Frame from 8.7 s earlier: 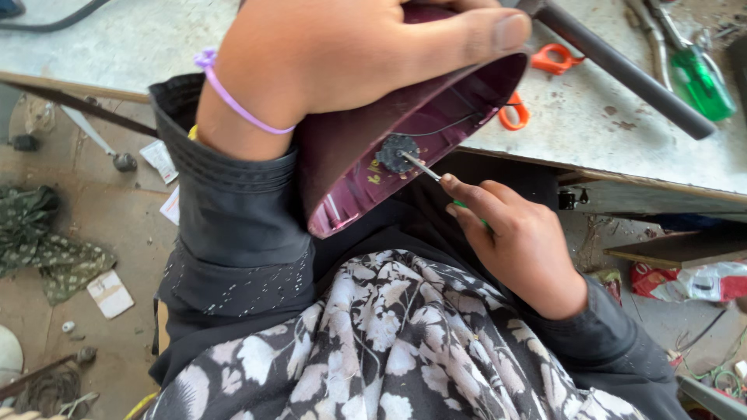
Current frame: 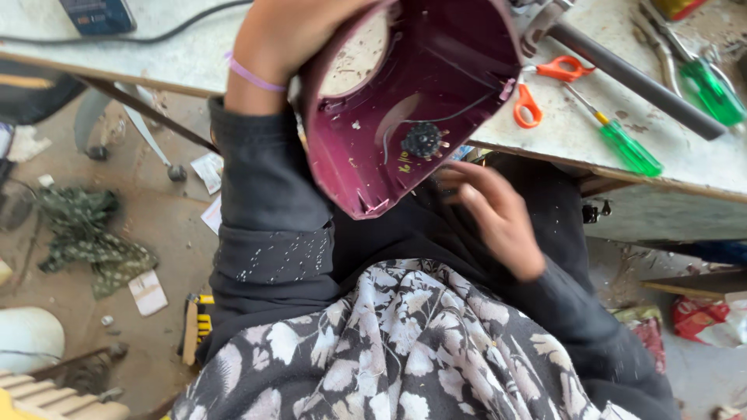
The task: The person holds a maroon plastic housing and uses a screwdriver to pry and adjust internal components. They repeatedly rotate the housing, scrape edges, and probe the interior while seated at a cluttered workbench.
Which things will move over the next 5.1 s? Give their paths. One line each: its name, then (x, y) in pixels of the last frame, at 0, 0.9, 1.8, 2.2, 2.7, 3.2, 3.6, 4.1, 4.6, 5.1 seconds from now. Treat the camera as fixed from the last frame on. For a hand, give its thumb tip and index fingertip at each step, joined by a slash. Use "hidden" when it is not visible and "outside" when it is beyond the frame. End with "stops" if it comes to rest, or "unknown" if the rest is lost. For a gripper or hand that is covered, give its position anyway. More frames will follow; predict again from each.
maroon plastic housing: hidden (451, 254) (446, 232) (437, 238) (434, 234) (433, 231) (434, 234) (432, 236) (425, 235) (426, 237)
right hand: (471, 189)/(460, 166) (550, 251)/(546, 238) (441, 289)/(465, 253) (435, 286)/(459, 251) (431, 281)/(458, 249) (434, 281)/(449, 251) (434, 281)/(446, 252) (432, 287)/(453, 251) (426, 279)/(444, 251) (424, 288)/(435, 261)

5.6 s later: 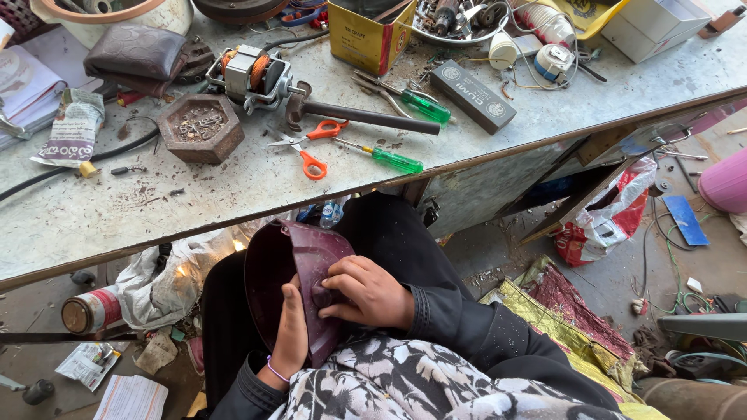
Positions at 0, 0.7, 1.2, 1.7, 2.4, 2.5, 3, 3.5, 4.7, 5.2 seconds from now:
left hand: (286, 286)/(321, 271) (297, 283)/(326, 272) (301, 283)/(326, 277) (299, 282)/(322, 274) (306, 282)/(330, 283) (307, 282)/(330, 283) (312, 281)/(330, 278) (312, 281)/(330, 276) (312, 276)/(331, 277) (301, 288)/(308, 273)
right hand: (325, 317)/(325, 283) (322, 319)/(324, 283) (328, 320)/(318, 291) (328, 316)/(327, 282) (326, 314)/(336, 282) (325, 312)/(340, 284) (326, 293)/(350, 284) (327, 299)/(351, 285) (332, 310)/(333, 275) (340, 300)/(323, 292)

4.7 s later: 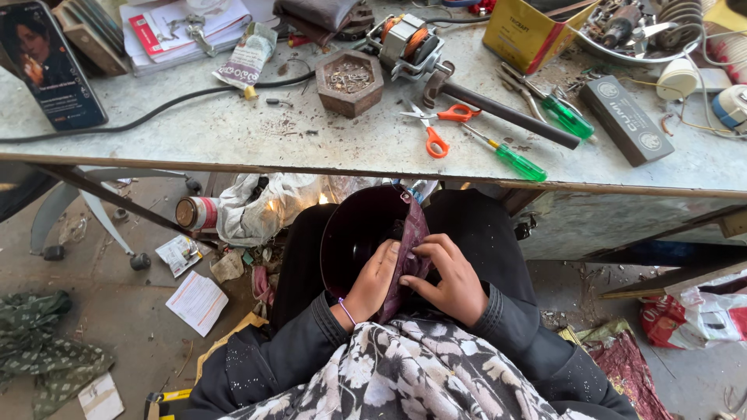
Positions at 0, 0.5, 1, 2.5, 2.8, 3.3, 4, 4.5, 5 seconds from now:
maroon plastic housing: (376, 243) (380, 246) (386, 239) (404, 254) (406, 262) (410, 256) (405, 254) (383, 253) (388, 245)
left hand: (394, 245)/(409, 253) (373, 253)/(383, 242) (386, 247)/(403, 249) (417, 262)/(428, 260) (421, 265)/(433, 266) (414, 259)/(424, 246) (398, 244)/(411, 249) (390, 243)/(402, 245) (393, 242)/(404, 246)
right hand: (404, 282)/(416, 250) (418, 275)/(407, 262) (415, 284)/(418, 252) (737, 344)/(675, 208) outside outside (587, 248)/(582, 202) (514, 173)/(523, 153) (506, 144)/(513, 117)

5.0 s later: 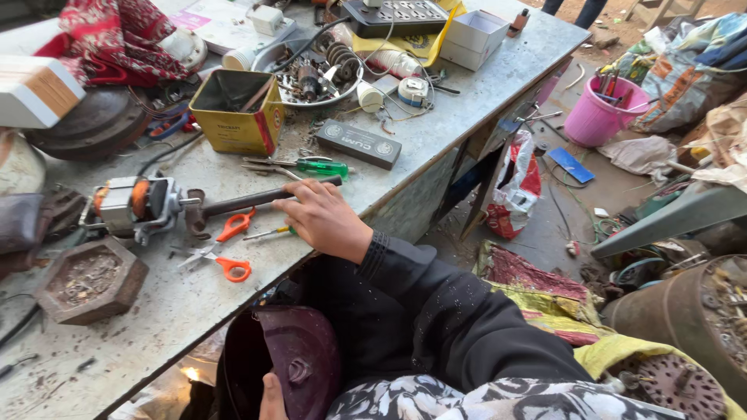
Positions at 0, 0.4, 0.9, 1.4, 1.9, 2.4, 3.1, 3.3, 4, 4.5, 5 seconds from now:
maroon plastic housing: (280, 362) (285, 355) (287, 363) (282, 373) (294, 364) (288, 358) (293, 363) (294, 363) (347, 343) (342, 345) (337, 348)
small green-handled screwdriver: (278, 231) (292, 219) (323, 223) (324, 274) (369, 272) (398, 262) (413, 267) (422, 251) (411, 299) (375, 326) (367, 332)
left hand: (281, 356)/(296, 347) (267, 358)/(278, 348) (270, 365)/(277, 360) (287, 367)/(287, 357) (293, 369)/(286, 358) (309, 380)/(287, 356) (257, 368)/(258, 354) (254, 372)/(259, 361) (293, 342)/(316, 330) (315, 347)/(297, 309) (322, 356)/(293, 315)
right hand: (287, 225)/(274, 204) (300, 227)/(297, 213) (308, 239)/(300, 218) (327, 287)/(306, 265) (379, 289)/(350, 257) (410, 274)/(380, 255) (409, 291)/(385, 248) (421, 275)/(398, 234) (428, 313)/(397, 289) (420, 331)/(371, 320) (417, 333)/(364, 327)

